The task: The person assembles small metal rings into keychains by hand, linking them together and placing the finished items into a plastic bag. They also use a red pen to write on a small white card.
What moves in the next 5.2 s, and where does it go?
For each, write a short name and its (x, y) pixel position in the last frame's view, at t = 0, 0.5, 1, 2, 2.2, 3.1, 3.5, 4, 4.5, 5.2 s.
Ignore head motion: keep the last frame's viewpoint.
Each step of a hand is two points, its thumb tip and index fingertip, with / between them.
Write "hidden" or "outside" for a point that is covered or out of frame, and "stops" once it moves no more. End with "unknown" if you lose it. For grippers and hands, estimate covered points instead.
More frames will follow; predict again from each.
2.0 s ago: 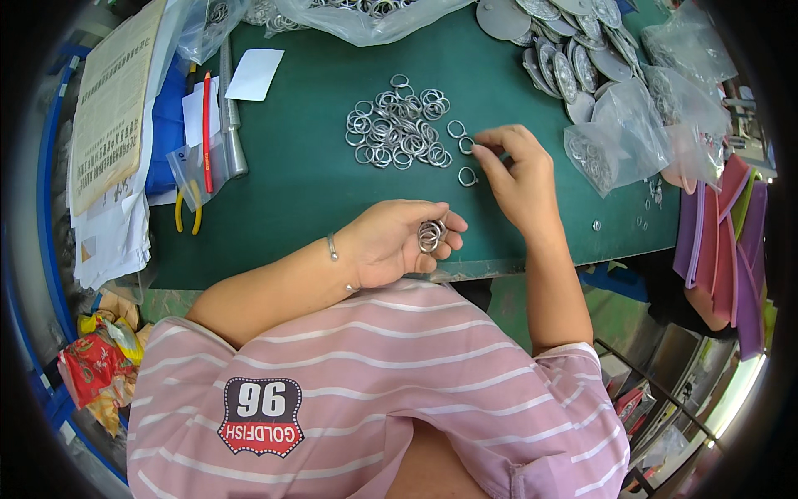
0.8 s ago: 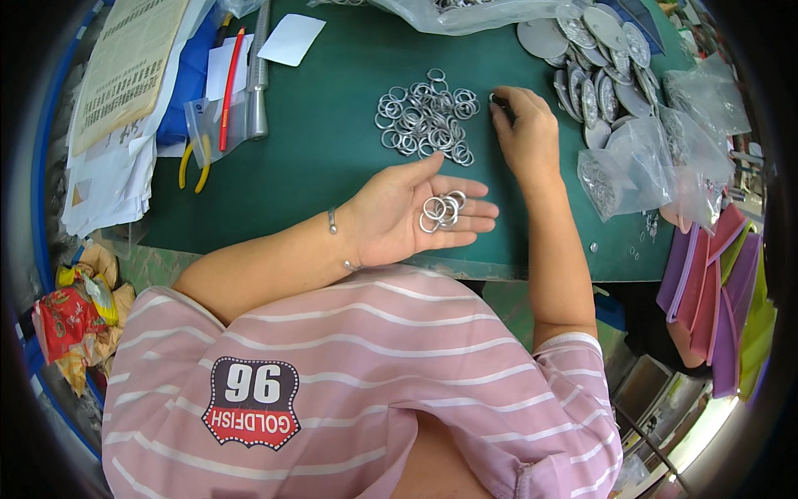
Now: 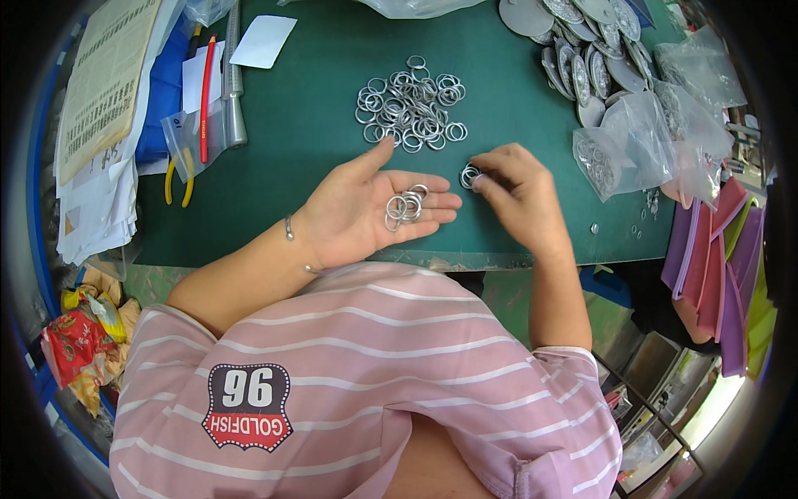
handful of metal rings: (405, 206) (409, 213) (412, 223) (386, 205) (397, 216) (426, 115) hidden hidden hidden hidden
left hand: (384, 134)/(444, 186) (391, 141)/(447, 192) (419, 183)/(445, 212) (399, 170)/(414, 192) (410, 178)/(433, 202) (447, 64)/(464, 91) outside (439, 162)/(456, 176) (436, 189)/(450, 220) (429, 176)/(458, 211)
right hand: (484, 177)/(482, 163) (499, 179)/(486, 173) (483, 173)/(481, 161) (451, 209)/(444, 196) (459, 200)/(452, 185) (436, 134)/(432, 115) (479, 154)/(480, 146) (494, 174)/(489, 161) (485, 177)/(487, 158) (464, 199)/(458, 186)

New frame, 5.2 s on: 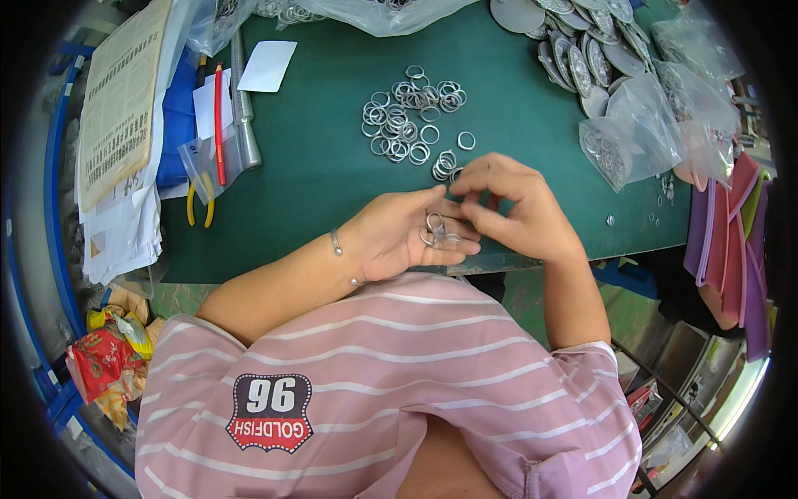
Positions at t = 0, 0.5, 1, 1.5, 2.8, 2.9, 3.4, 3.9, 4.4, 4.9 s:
handful of metal rings: (435, 231) (431, 227) (431, 232) (428, 233) (431, 233) (427, 233) (414, 235) (419, 240) (415, 236) hidden
pile of metal rings: (408, 117) (408, 117) (408, 117) (408, 117) (408, 117) (408, 117) (408, 117) (408, 117) (407, 104) (415, 100)
left hand: (439, 183)/(470, 214) (436, 189)/(464, 220) (442, 194)/(464, 219) (440, 198)/(458, 223) (441, 198)/(458, 220) (438, 198)/(454, 219) (424, 199)/(442, 221) (427, 203)/(447, 226) (431, 196)/(446, 216) outside
right hand: (474, 202)/(467, 190) (479, 183)/(488, 159) (482, 184)/(470, 175) (466, 164)/(456, 151) (446, 137)/(444, 128) (440, 133)/(436, 122) (452, 182)/(444, 167) (424, 173)/(428, 153) (410, 155)/(391, 132) (477, 169)/(475, 160)

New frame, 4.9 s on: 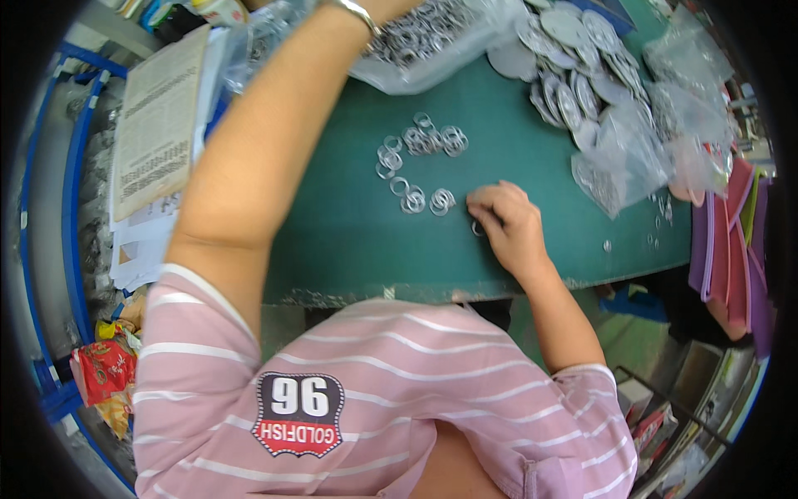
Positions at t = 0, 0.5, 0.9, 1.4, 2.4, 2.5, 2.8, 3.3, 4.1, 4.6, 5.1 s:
small metal ring: hidden hidden (481, 200) (481, 200) (490, 211) (490, 220) (483, 239) hidden hidden hidden hidden
left hand: outside (462, 162)/(469, 129) (455, 219)/(461, 207) (455, 233)/(459, 227) (449, 237)/(457, 257) (447, 236)/(455, 256) (450, 234)/(462, 256) (441, 233)/(457, 256) (438, 229)/(455, 254) (443, 240)/(458, 257) (436, 228)/(454, 250)
right hand: (483, 207)/(481, 199) (486, 212)/(494, 199) (504, 215)/(512, 210) (501, 214)/(497, 198) (496, 213)/(492, 200) (499, 218)/(494, 204) (489, 243)/(485, 231) (462, 190)/(465, 185) (463, 200)/(456, 188) (431, 207)/(429, 190) (431, 207)/(434, 195)

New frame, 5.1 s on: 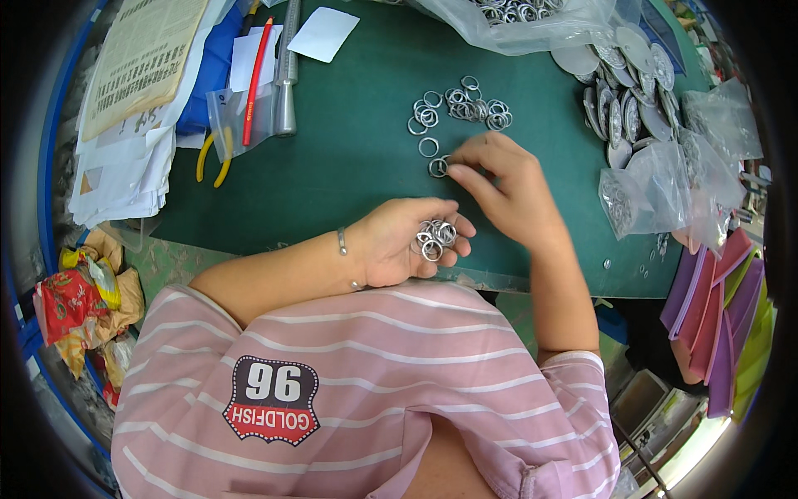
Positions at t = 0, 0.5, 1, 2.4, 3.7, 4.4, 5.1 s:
handful of metal rings: (435, 238) (434, 232) (433, 239) (444, 248) (440, 249) (434, 241) (447, 220)
left hand: (451, 202)/(466, 231) (450, 199)/(462, 229) (453, 211)/(461, 231) (462, 221)/(471, 243) (460, 221)/(469, 240) (450, 206)/(463, 237) (470, 168)/(482, 201)
right hand: (453, 178)/(458, 166) (443, 164)/(428, 147) (540, 181)/(537, 168) (485, 203)/(487, 186) (488, 169)/(492, 153) (508, 168)/(520, 138) (491, 205)/(507, 172)

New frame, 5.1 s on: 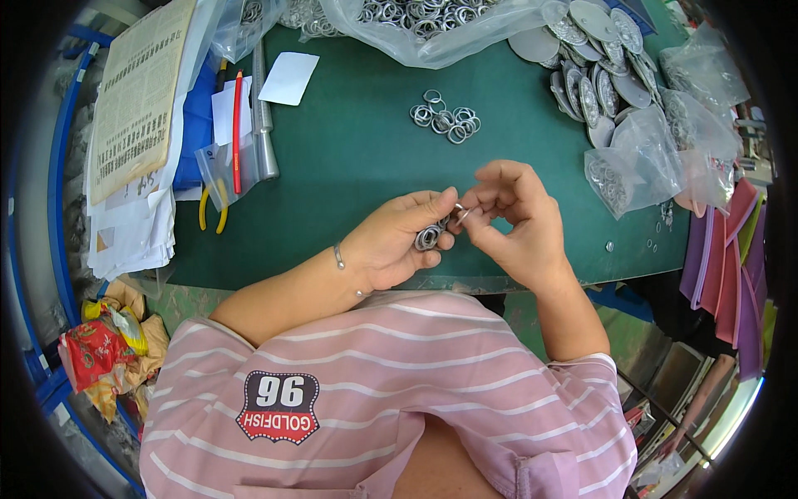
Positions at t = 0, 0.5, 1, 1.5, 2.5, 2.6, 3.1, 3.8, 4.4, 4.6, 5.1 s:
handful of metal rings: (430, 233) (433, 233) (426, 219) (419, 205) (426, 221) (429, 222) (443, 199) hidden hidden hidden hidden
small metal ring: (459, 212) (458, 209) (444, 220) (454, 226) (454, 226) (454, 226) (454, 226) (454, 226) (456, 230) (454, 226) (460, 221)
left hand: (443, 180)/(463, 209) (441, 181)/(459, 217) (445, 239)/(438, 212) (455, 196)/(454, 213) (439, 184)/(452, 205) (442, 184)/(455, 207) (452, 149)/(469, 179) (485, 4)/outside (267, 15)/(259, 13) (254, 14)/(250, 17) (415, 139)/(413, 84)
right hand: (468, 212)/(478, 176) (491, 198)/(487, 187) (464, 136)/(456, 122) (485, 156)/(475, 147) (483, 136)/(477, 127) (488, 145)/(480, 136) (493, 184)/(487, 174) (497, 136)/(492, 125) (455, 237)/(445, 209) (460, 237)/(463, 205) (460, 222)/(456, 212)

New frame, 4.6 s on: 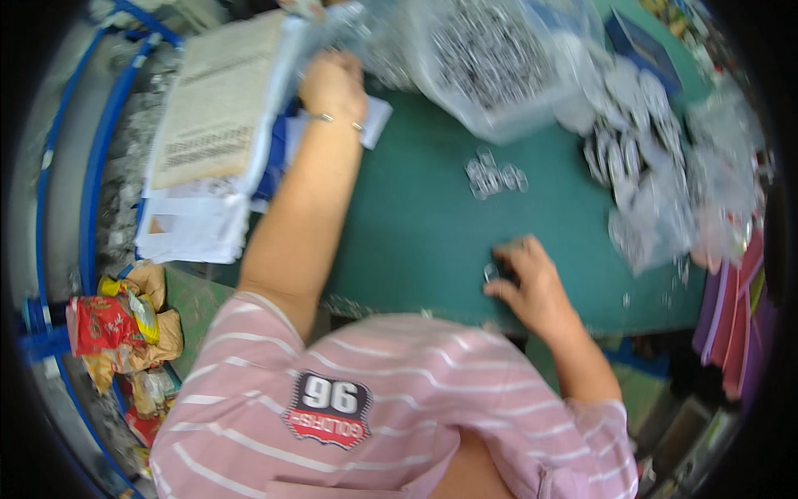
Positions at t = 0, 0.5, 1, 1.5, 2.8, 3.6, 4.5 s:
pile of metal rings: (494, 176) (494, 176) (501, 181) (501, 214) (495, 222) stops
left hand: (335, 51)/(331, 52) (467, 191)/(471, 142) (478, 204)/(490, 164) (486, 237)/(497, 217) (483, 183)/(489, 180) (514, 221)/(511, 220) (492, 209)/(489, 199)
right hand: (494, 283)/(501, 254) (496, 269)/(494, 260) (612, 10)/(611, 10) (523, 216)/(525, 204) (540, 226)/(536, 216) (519, 227)/(512, 205) (517, 231)/(514, 213)

